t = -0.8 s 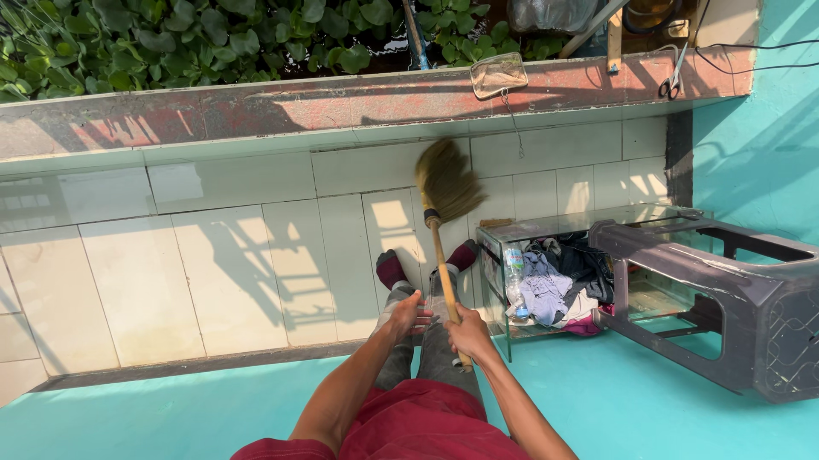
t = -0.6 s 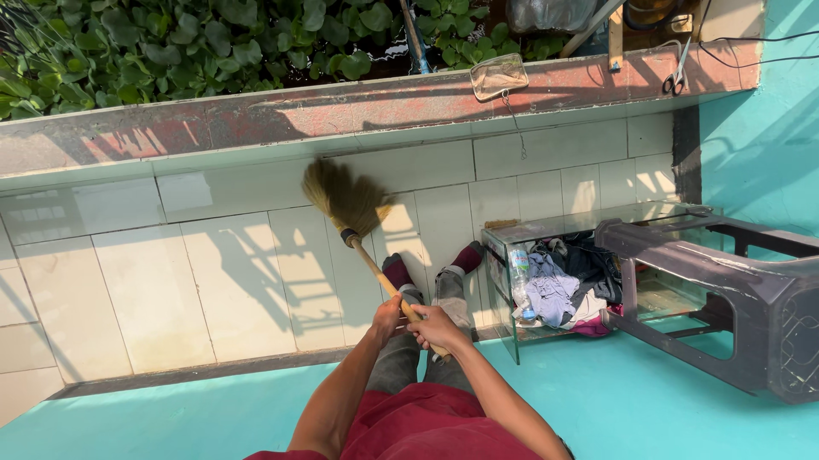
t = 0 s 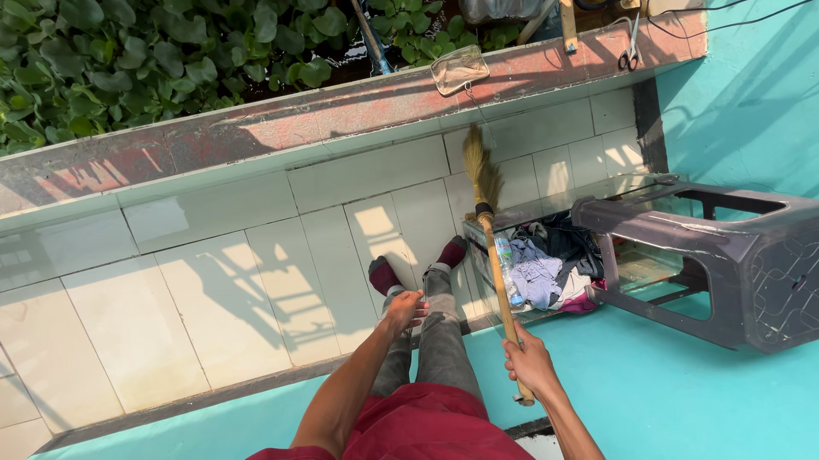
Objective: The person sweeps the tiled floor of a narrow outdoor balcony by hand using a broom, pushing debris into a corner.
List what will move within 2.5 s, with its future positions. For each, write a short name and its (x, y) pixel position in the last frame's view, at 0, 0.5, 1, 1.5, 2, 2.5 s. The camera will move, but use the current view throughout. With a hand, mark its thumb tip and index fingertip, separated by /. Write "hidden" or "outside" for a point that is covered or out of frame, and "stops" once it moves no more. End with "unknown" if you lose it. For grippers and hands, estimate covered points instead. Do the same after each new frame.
straw broom with wooden handle: (491, 249) (342, 280) (489, 225) (640, 141) (662, 154) (675, 132)
left hand: (420, 291)/(424, 298) (393, 304)/(395, 316) (436, 259)/(436, 267) (475, 181)/(471, 189) (524, 181)/(511, 187) (516, 113)/(504, 118)
right hand: (503, 344)/(510, 321) (415, 341)/(405, 324) (512, 313)/(510, 298) (616, 198)/(616, 198) (616, 196)/(613, 192) (600, 168)/(599, 157)

